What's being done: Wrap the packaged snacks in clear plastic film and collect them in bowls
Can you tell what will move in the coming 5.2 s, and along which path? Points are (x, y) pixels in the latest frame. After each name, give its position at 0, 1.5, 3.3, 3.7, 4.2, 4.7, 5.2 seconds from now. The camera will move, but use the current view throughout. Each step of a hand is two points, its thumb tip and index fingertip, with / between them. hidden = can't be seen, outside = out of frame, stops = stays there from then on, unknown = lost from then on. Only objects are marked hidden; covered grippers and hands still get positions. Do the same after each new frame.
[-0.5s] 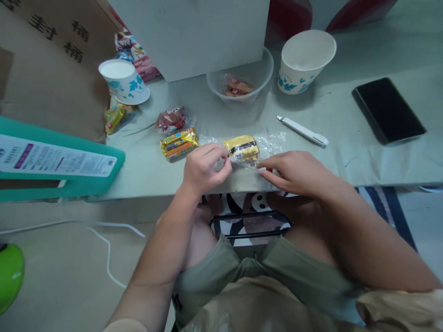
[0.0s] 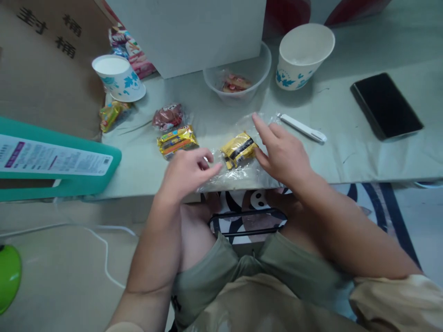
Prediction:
bundle of yellow and brown snack packets: (239, 149) (244, 60) stops
clear plastic film sheet: (239, 164) (235, 156) (251, 148) (246, 140) (246, 146) (239, 144) (240, 138)
left hand: (220, 164)/(213, 166) (215, 137)/(213, 145) (220, 134)/(223, 130) (167, 109)/(185, 112) (208, 125)/(209, 118) (197, 119)/(198, 122) (203, 126)/(206, 128)
right hand: (257, 147)/(253, 117) (230, 54)/(245, 28) unknown

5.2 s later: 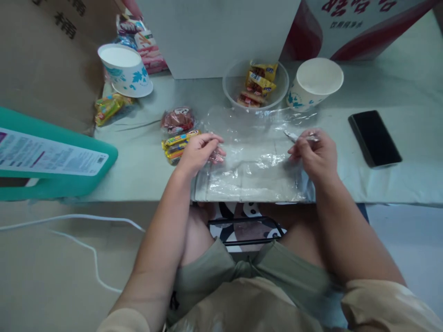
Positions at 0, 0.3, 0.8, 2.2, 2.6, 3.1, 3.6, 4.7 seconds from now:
clear plastic film sheet: (255, 152) (256, 152) (262, 165) (248, 181) (247, 181) (248, 185) (248, 185) (254, 170)
left hand: (221, 136)/(220, 138) (228, 148)/(225, 140) (211, 126)/(216, 143) (233, 166)/(231, 159) (238, 154)/(231, 143) (241, 173)/(233, 156) (222, 146)/(242, 138) (242, 142)/(242, 151)
right hand: (292, 135)/(298, 140) (293, 142)/(301, 136) (309, 153)/(317, 162) (278, 185)/(266, 173) (275, 194)/(263, 161) (271, 192)/(268, 160) (260, 185)/(259, 183) (271, 152)/(258, 143)

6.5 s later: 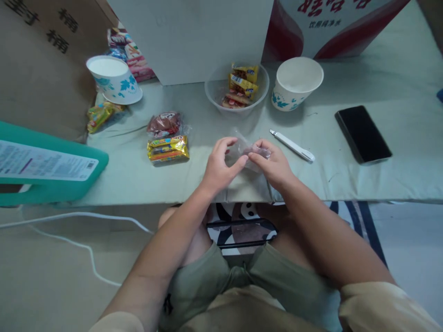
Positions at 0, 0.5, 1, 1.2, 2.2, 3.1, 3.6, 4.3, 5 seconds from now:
clear plastic film sheet: (245, 150) (254, 112) hidden hidden hidden hidden hidden hidden hidden
bundle of yellow and orange snack bars: (167, 149) (167, 149) hidden hidden (177, 154) (213, 139) (221, 141) (229, 150) (228, 159)
clear plastic film sheet: (167, 149) (167, 149) hidden hidden (178, 154) (213, 139) (221, 141) (229, 150) (217, 154)
white utility knife: (293, 146) (293, 146) (293, 146) (293, 146) (293, 146) (285, 132) (234, 149) (277, 135) (274, 141)
left hand: (246, 157)/(240, 145) (253, 113)/(247, 110) (306, 80)/(301, 76) (320, 70)/(309, 81) (183, 169)/(181, 146) (223, 140)/(207, 119) (225, 141)/(210, 126) (231, 153)/(212, 129) (199, 148)/(196, 131)
right hand: (247, 156)/(254, 155) (277, 131)/(272, 132) (266, 129)/(265, 132) (270, 128)/(269, 131) (233, 153)/(231, 155) (282, 142)/(282, 138) (236, 154)/(237, 166) (278, 142)/(272, 127) (249, 158)/(239, 150)

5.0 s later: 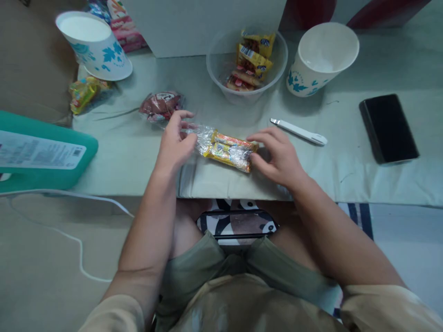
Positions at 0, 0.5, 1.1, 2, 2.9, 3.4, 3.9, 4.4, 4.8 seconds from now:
bundle of yellow and orange snack bars: (230, 151) (228, 143) (229, 150) (232, 156) (220, 172) (233, 174) outside (235, 70) (233, 64)
clear plastic film sheet: (218, 146) (238, 143) (243, 154) (223, 177) (209, 174) (213, 167) (224, 171) (221, 171) (225, 171)
left hand: (198, 138)/(195, 117) (195, 135)/(194, 134) (196, 163)/(195, 167) (217, 141)/(217, 142) (207, 129)/(204, 140) (207, 132)/(207, 142) (207, 132)/(206, 142) (205, 132)/(201, 144) (207, 133)/(201, 143)
right hand: (255, 153)/(244, 142) (285, 140)/(275, 140) (287, 150)/(277, 142) (245, 194)/(248, 193) (229, 165)/(226, 168) (220, 188)/(217, 170) outside (241, 71)/(243, 39) (240, 76)/(251, 61)

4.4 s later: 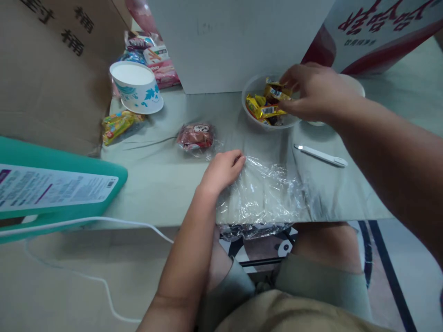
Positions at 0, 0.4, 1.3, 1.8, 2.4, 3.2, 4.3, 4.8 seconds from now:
clear plastic film sheet: (262, 194) (265, 194) (280, 191) (278, 178) (274, 178) (328, 190) (269, 215) (284, 182)
left hand: (243, 158)/(239, 169) (244, 158)/(240, 168) (234, 165)/(232, 167) (239, 157)/(234, 156) (233, 147)/(229, 159) (255, 183)/(258, 176) (253, 167)/(241, 177) (259, 172)/(271, 178)
right hand: (276, 108)/(276, 84) (274, 112)/(282, 100) (330, 180)/(325, 181) (345, 175)/(335, 175) (319, 180)/(318, 176) (376, 220)/(378, 206) (313, 209)/(315, 187) (275, 197)/(274, 194)

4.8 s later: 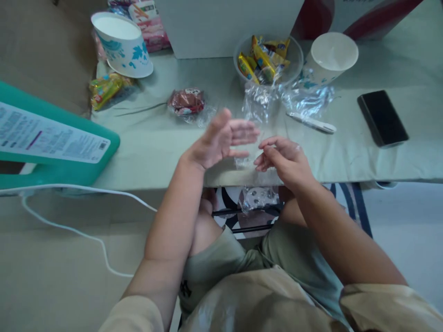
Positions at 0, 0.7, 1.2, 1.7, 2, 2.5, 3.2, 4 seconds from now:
clear plastic film sheet: (267, 129) (276, 160) (277, 154) (281, 150) (267, 157) (289, 183) (286, 143) (300, 147)
left hand: (239, 105)/(256, 129) (262, 143)/(265, 148) (248, 139)/(248, 129) (252, 155)/(248, 164) (234, 136)/(232, 139) (280, 152)/(277, 132) (268, 155)/(272, 152) (286, 145)/(282, 139)
right hand: (258, 145)/(259, 150) (290, 147)/(285, 153) (298, 140)/(302, 151) (299, 140)/(305, 149) (287, 146)/(290, 152) (328, 160)/(329, 161) (294, 155)/(291, 152) (300, 163)/(308, 163)

